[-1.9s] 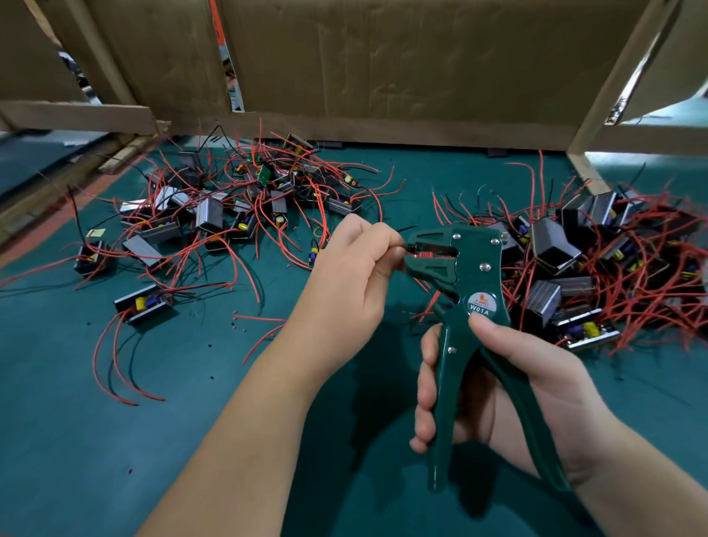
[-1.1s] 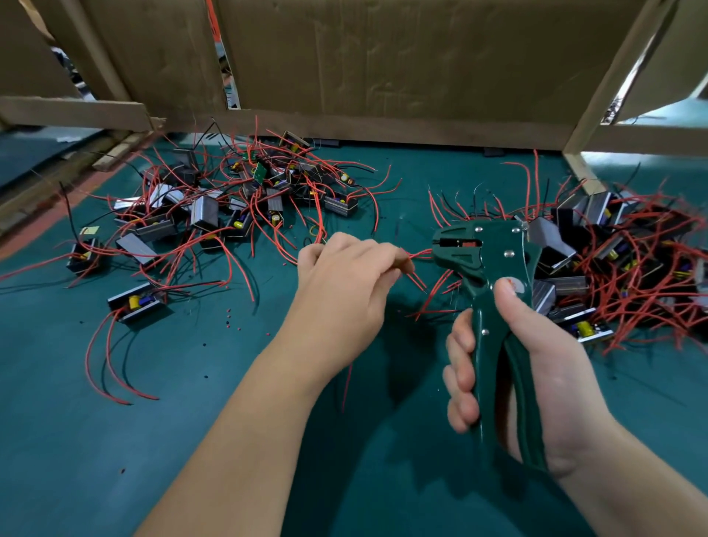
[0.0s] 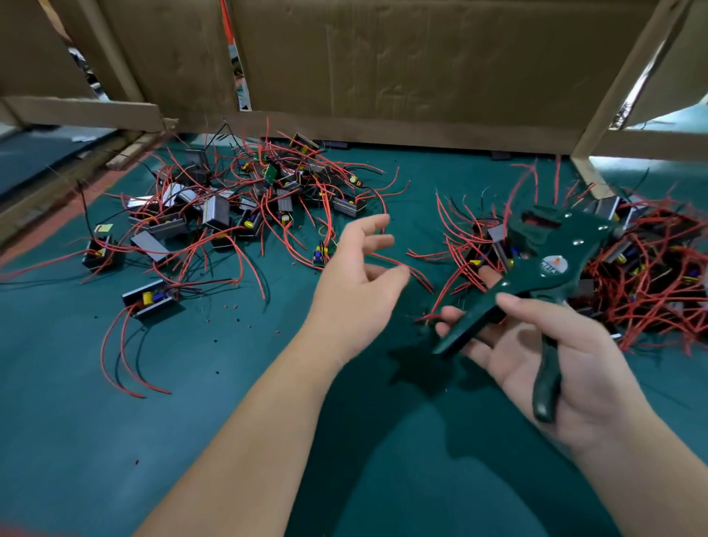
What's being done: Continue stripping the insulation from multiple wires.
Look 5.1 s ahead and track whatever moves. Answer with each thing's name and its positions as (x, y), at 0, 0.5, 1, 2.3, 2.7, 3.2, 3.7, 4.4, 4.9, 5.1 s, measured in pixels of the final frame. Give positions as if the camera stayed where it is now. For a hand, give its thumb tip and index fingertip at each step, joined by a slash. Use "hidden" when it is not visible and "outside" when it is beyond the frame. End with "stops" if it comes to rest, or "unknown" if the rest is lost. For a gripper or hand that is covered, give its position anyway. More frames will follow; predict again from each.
green wire stripper: (539, 282) (551, 291) (489, 297) (511, 312) (520, 293) (489, 311) (493, 320) (509, 296) (475, 314) (475, 313)
small black module with red wires: hidden hidden hidden (433, 332) (382, 280) (362, 262) (361, 264) (353, 254) (361, 266) (359, 266)
left hand: (399, 264)/(398, 218) (258, 261)/(246, 254) (342, 220)/(308, 154) (413, 272)/(425, 277) (392, 229)/(403, 244) (407, 253)/(407, 266) (405, 262)/(399, 272) (385, 240)/(396, 252) (389, 254)/(394, 256) (383, 253)/(385, 256)
right hand: (493, 304)/(479, 277) (498, 321)/(439, 318) (511, 323)/(443, 305) (510, 339)/(412, 305) (529, 319)/(443, 286) (497, 319)/(427, 330) (489, 325)/(449, 358) (525, 300)/(457, 309) (495, 328)/(427, 339) (499, 325)/(427, 339)

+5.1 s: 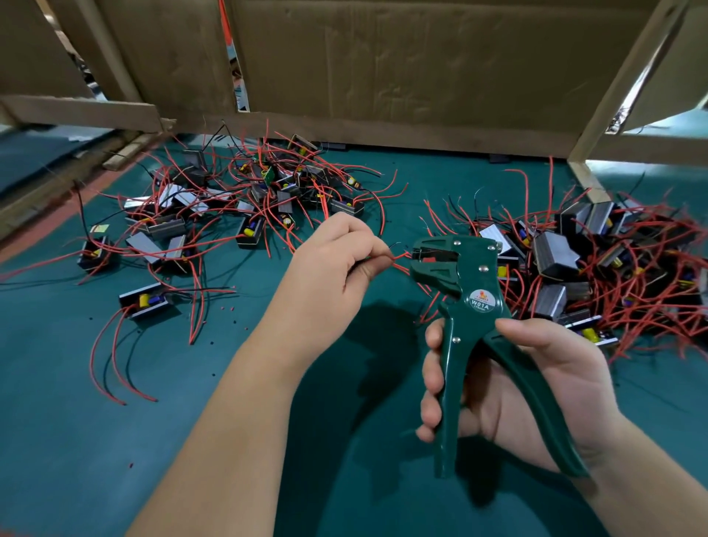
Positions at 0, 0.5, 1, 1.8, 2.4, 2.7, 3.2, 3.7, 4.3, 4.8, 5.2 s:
green wire stripper: (471, 317) (468, 322) (472, 323) (489, 319) (463, 317) (524, 290) (513, 298) (524, 299) (537, 295) (473, 315) (503, 305)
small black module with red wires: (356, 268) (359, 271) (363, 269) (376, 267) (389, 270) hidden hidden hidden hidden hidden hidden
small black module with red wires: (250, 230) (250, 230) (250, 230) (250, 230) (250, 230) (267, 229) (289, 228) (431, 264) (452, 270) (365, 300) (367, 327)
left hand: (381, 255)/(383, 258) (393, 257)/(394, 263) (395, 260)/(399, 267) (396, 260)/(410, 253) (388, 213)/(407, 211) (272, 213)/(274, 189) (270, 229)/(274, 231) (405, 273)/(394, 269) (390, 229)/(413, 252) (370, 229)/(386, 231) (414, 268)/(413, 278)
right hand: (496, 329)/(424, 342) (484, 343)/(420, 353) (473, 339)/(426, 356) (462, 299)/(450, 357) (475, 339)/(399, 332) (495, 314)/(484, 287) (481, 329)/(461, 288) (541, 328)/(440, 268) (541, 317)/(449, 256) (474, 365)/(405, 299) (503, 338)/(424, 284)

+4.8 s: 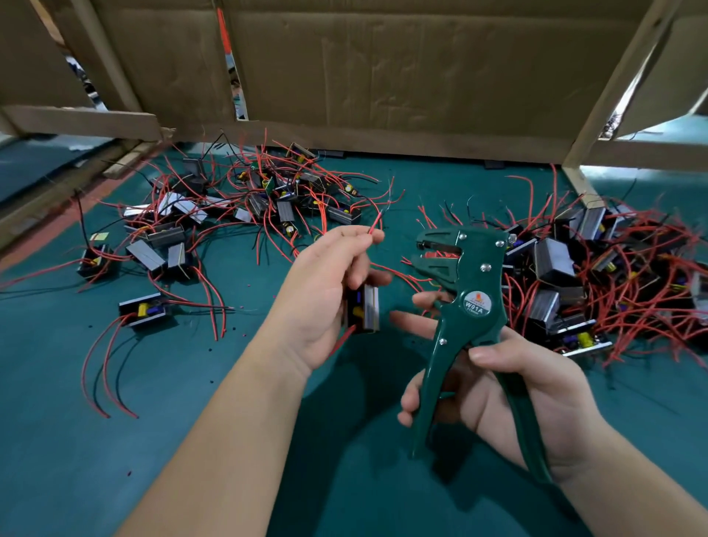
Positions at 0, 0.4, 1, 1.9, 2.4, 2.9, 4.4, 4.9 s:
green wire stripper: (468, 321) (497, 311) (508, 302) (490, 309) (520, 299) (480, 315) (488, 326) (480, 330)
small black module with red wires: (362, 307) (364, 334) (370, 334) (377, 335) hidden hidden hidden hidden
left hand: (366, 236)/(383, 238) (410, 275)/(409, 285) (429, 298)/(427, 309) (408, 276)/(411, 284) (385, 257)/(384, 268) (411, 263)/(410, 264) (405, 257)/(413, 258) (406, 283)/(393, 307)
right hand: (468, 370)/(401, 305) (496, 344)/(420, 291) (492, 350)/(435, 270) (487, 345)/(422, 287) (519, 341)/(447, 267) (491, 354)/(408, 322) (488, 323)/(437, 359) (454, 311)/(439, 368)

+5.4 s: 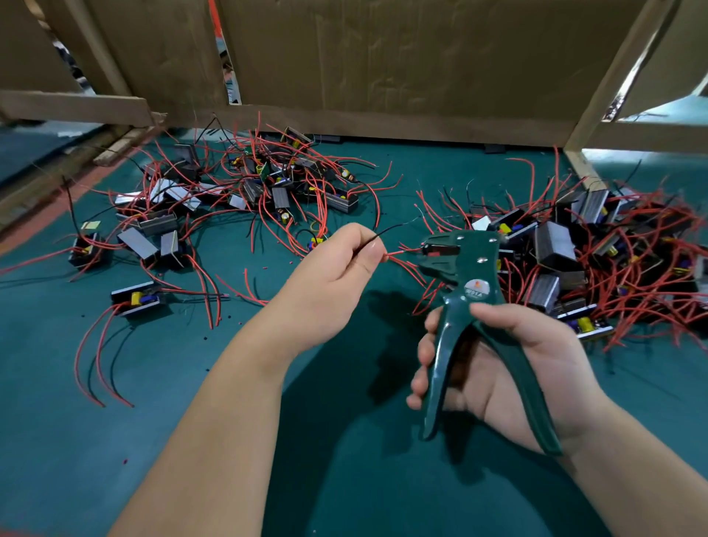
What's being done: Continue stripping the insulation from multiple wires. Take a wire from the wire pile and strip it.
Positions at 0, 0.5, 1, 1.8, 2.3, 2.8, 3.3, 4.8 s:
green wire stripper: (468, 304) (460, 317) (465, 320) (485, 306) (493, 296) (483, 302) (519, 295) (500, 302)
small black module with red wires: hidden hidden hidden (366, 283) (436, 248) (487, 228) (487, 228) hidden
left hand: (380, 242)/(380, 265) (389, 242)/(391, 262) (390, 244)/(394, 263) (356, 254)/(373, 247) (368, 229)/(372, 215) (282, 236)/(286, 219) (266, 201)/(273, 186) (437, 265)/(450, 249)
right hand: (470, 317)/(423, 331) (448, 324)/(411, 351) (456, 320)/(421, 358) (459, 315)/(421, 320) (459, 323)/(421, 275) (491, 315)/(448, 273) (539, 317)/(473, 310) (493, 306)/(402, 298)

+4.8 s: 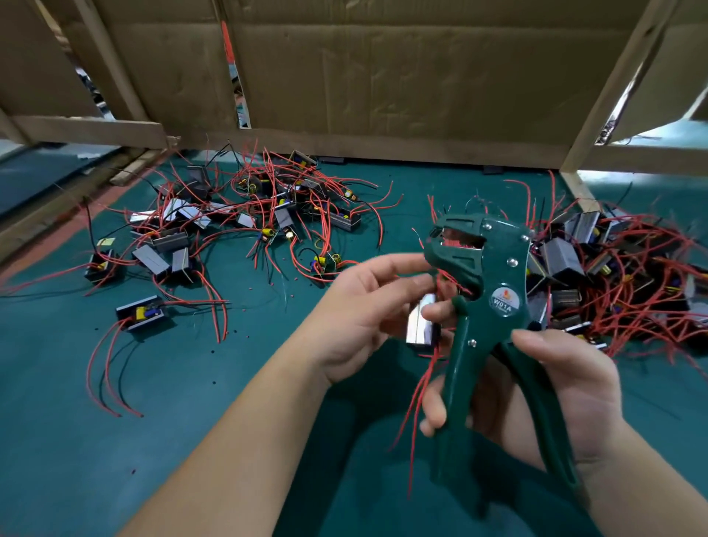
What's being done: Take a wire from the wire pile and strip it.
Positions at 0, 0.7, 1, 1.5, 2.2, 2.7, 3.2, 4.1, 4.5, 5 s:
green wire stripper: (492, 319) (475, 315) (491, 313) (502, 304) (481, 319) (481, 329) (489, 330) (470, 333) (474, 334) (490, 327)
small black module with red wires: (423, 322) (370, 312) (371, 313) (366, 313) (360, 315) hidden hidden (344, 315) (346, 313) (354, 314)
left hand: (435, 282)/(448, 267) (403, 253)/(407, 259) (414, 261)/(412, 270) (421, 285)/(411, 297) (396, 252)/(403, 249) (392, 255)/(402, 252) (398, 261)/(406, 269) (392, 252)/(373, 277) (391, 249)/(374, 275) (386, 240)/(392, 276)
right hand: (485, 322)/(401, 314) (493, 341)/(411, 321) (498, 345)/(422, 311) (494, 338)/(420, 290) (486, 350)/(418, 333) (469, 334)/(429, 358) (479, 317)/(441, 367) (470, 357)/(424, 361) (466, 357)/(428, 367) (483, 296)/(454, 370)

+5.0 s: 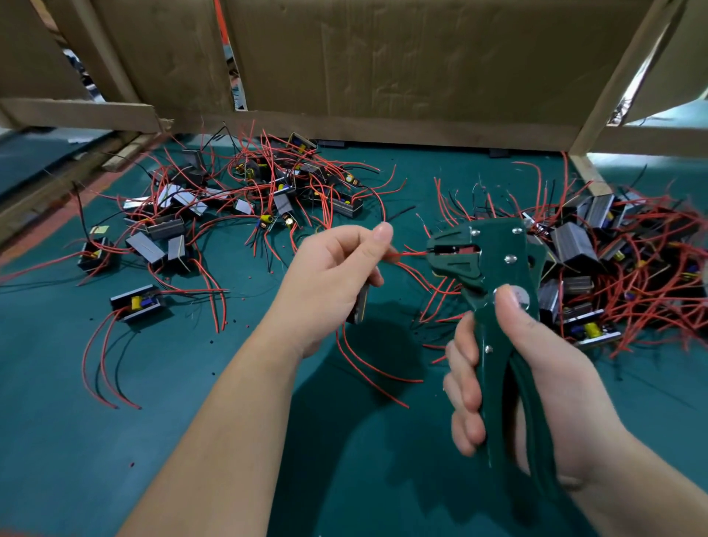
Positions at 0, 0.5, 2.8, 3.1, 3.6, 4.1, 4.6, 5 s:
green wire stripper: (503, 317) (450, 328) (528, 284) (466, 307) (455, 299) (509, 275) (509, 287) (591, 268)
small black module with red wires: (358, 303) (405, 301) (472, 272) hidden hidden hidden hidden hidden
small black module with red wires: (178, 251) (178, 251) (276, 170) (303, 198) (311, 228) (324, 244) (353, 251) (355, 254)
left hand: (391, 225)/(398, 263) (379, 234)/(396, 251) (286, 201)/(256, 197) (327, 223)/(340, 195) (323, 229)/(323, 221) (319, 218)/(337, 242) (348, 228)/(355, 222) (365, 222)/(377, 226)
right hand: (497, 283)/(464, 361) (454, 344)/(381, 337) (541, 257)/(466, 276) (501, 323)/(419, 338) (445, 316)/(397, 292) (490, 281)/(474, 276) (537, 290)/(469, 301) (580, 285)/(517, 239)

